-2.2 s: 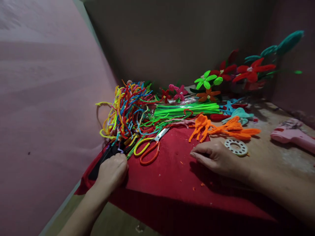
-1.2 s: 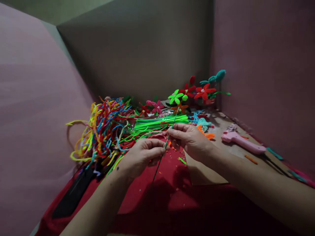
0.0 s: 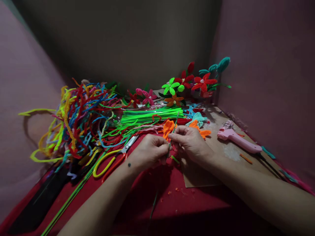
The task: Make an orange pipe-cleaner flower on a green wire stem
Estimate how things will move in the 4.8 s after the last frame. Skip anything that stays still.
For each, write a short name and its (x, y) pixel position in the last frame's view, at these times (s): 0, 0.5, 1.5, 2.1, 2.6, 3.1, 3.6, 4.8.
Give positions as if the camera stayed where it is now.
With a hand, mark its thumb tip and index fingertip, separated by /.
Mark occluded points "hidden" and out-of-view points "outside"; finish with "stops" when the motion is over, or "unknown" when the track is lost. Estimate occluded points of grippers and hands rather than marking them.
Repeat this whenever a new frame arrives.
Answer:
green wire stem: (165, 164) (164, 167) (160, 172) (164, 126) (171, 122) (192, 113) (187, 124) (187, 133)
yellow and red scissors: (116, 156) (116, 156) (119, 158) (102, 177) (141, 165) (122, 173) (122, 156) (122, 156)
yellow and black pliers: (89, 159) (89, 159) (89, 159) (89, 159) (89, 159) (89, 159) hidden (76, 171)
left hand: (170, 147)/(168, 158) (172, 147)/(170, 154) (112, 172)/(116, 162) (104, 188)/(110, 173) (147, 179)/(148, 154) (126, 178)/(131, 159) (101, 157)/(102, 159) (68, 169)/(69, 170)
right hand: (168, 134)/(176, 140) (170, 134)/(177, 139) (175, 126)/(181, 128) (182, 119)/(183, 122) (178, 121)/(182, 121) (189, 111)/(194, 109) (183, 123)/(185, 121) (174, 135)/(172, 126)

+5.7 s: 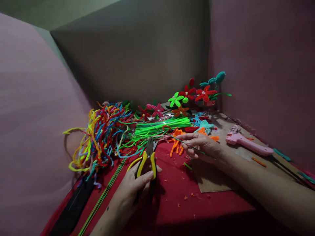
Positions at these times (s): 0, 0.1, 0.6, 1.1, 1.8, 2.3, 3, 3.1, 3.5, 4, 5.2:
green wire stem: (190, 146) (190, 146) (184, 160) (178, 143) (176, 151) (177, 150) (175, 146) (175, 147) (177, 148) (178, 148) (168, 150)
yellow and black pliers: (148, 162) (149, 162) (155, 157) (155, 157) (160, 158) (159, 157) (161, 158) (161, 158) (164, 158) (164, 158) (168, 164)
left hand: (155, 171)/(158, 166) (157, 169)/(159, 165) (163, 168)/(161, 152) (162, 173)/(162, 156) (166, 174)/(167, 157) (166, 173)/(164, 154) (165, 171)/(166, 157) (162, 170)/(165, 158) (166, 171)/(167, 157) (170, 170)/(169, 160) (169, 178)/(169, 164)
right hand: (186, 145)/(177, 139) (186, 146)/(178, 139) (179, 152)/(173, 142) (187, 152)/(182, 145) (184, 157)/(178, 153) (186, 156)/(179, 151) (189, 154)/(181, 150) (190, 153)/(181, 149) (190, 155)/(183, 151) (192, 155)/(182, 151) (176, 157)/(176, 160)

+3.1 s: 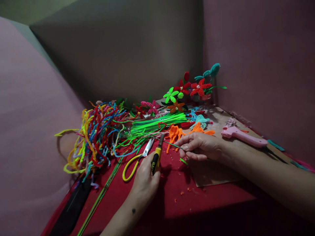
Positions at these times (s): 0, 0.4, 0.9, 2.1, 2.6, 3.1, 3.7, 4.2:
green wire stem: (170, 144) (172, 144) (173, 145) (162, 147) (162, 148) (161, 136) (158, 126) (159, 126)
yellow and black pliers: (157, 155) (159, 156) (160, 156) (163, 162) (161, 160) (149, 148) (154, 139) (155, 138)
left hand: (158, 168)/(161, 155) (162, 168)/(162, 154) (165, 167)/(165, 157) (165, 175)/(165, 161) (164, 171)/(162, 162) (159, 156)/(155, 157) (162, 147)/(159, 146) (163, 150)/(161, 144)
right hand: (185, 150)/(176, 146) (185, 151)/(178, 148) (186, 151)/(177, 148) (171, 154)/(171, 157) (169, 154)/(173, 156) (177, 119)/(174, 124) (164, 132)/(162, 129) (167, 130)/(166, 132)

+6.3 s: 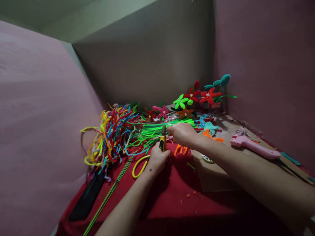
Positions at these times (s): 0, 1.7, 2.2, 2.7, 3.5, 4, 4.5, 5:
green wire stem: (166, 125) (165, 123) (165, 123) hidden hidden hidden (185, 123) (178, 141)
short green wire piece: hidden hidden hidden hidden hidden hidden (138, 122) (177, 142)
yellow and black pliers: (162, 140) (164, 133) (164, 133) (157, 142) (163, 159) (163, 165) stops
left hand: (169, 152)/(166, 148) (169, 136)/(170, 137) (170, 138)/(169, 139) (166, 153)/(165, 150) (171, 165)/(160, 159) (150, 135)/(151, 133) (136, 116)/(137, 115) (175, 132)/(173, 132)
right hand: (174, 134)/(171, 135) (155, 136)/(160, 141) (156, 137)/(162, 140) (158, 125)/(157, 135) (191, 138)/(190, 141) (186, 138)/(186, 138) (183, 125)/(181, 121) (174, 147)/(173, 149)

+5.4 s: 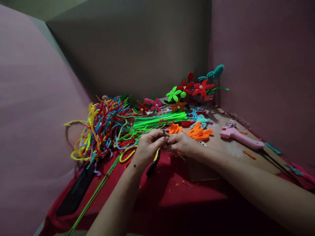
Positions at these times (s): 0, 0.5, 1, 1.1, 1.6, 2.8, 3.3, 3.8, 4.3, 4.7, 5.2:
green wire stem: (166, 140) (167, 141) (163, 142) (162, 144) (165, 146) (166, 143) (164, 143) (166, 141) (163, 137) (150, 139) (157, 139)
short green wire piece: (164, 136) (166, 139) (163, 139) (150, 135) hidden hidden hidden hidden hidden hidden hidden
yellow and black pliers: (154, 161) (154, 161) (154, 161) (154, 161) (154, 161) (146, 154) (112, 167) (110, 164) stops
left hand: (169, 139)/(169, 141) (169, 141)/(170, 145) (166, 144)/(169, 141) (155, 144)/(156, 138) (103, 173)/(105, 174) (150, 161)/(147, 151) (116, 170)/(110, 168) (148, 143)/(150, 143) (161, 126)/(160, 128) (151, 125)/(150, 126) (157, 128)/(155, 129)
right hand: (162, 151)/(167, 153) (167, 153)/(169, 156) (162, 152)/(164, 158) (162, 155)/(164, 160) (165, 156)/(161, 149) (165, 150)/(168, 148) (164, 153)/(166, 151) (166, 151)/(163, 149) (164, 150)/(167, 155) (164, 165)/(164, 169) (162, 156)/(165, 157)

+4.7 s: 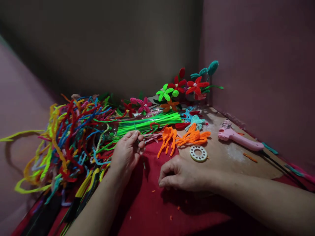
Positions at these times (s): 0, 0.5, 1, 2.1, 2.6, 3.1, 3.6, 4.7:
green wire stem: (141, 152) (151, 152) (152, 153) (152, 162) (150, 171) stops
left hand: (142, 132)/(139, 134) (149, 136)/(147, 137) (153, 136)/(152, 139) (155, 146)/(154, 147) (126, 136)/(131, 137) (98, 150)/(98, 149) unknown
right hand: (161, 186)/(162, 190) (158, 173)/(161, 174) (158, 172)/(160, 178) (160, 159)/(168, 167) (160, 161)/(168, 169) (153, 165)/(162, 173) (105, 145)/(104, 148) (111, 141)/(107, 142)

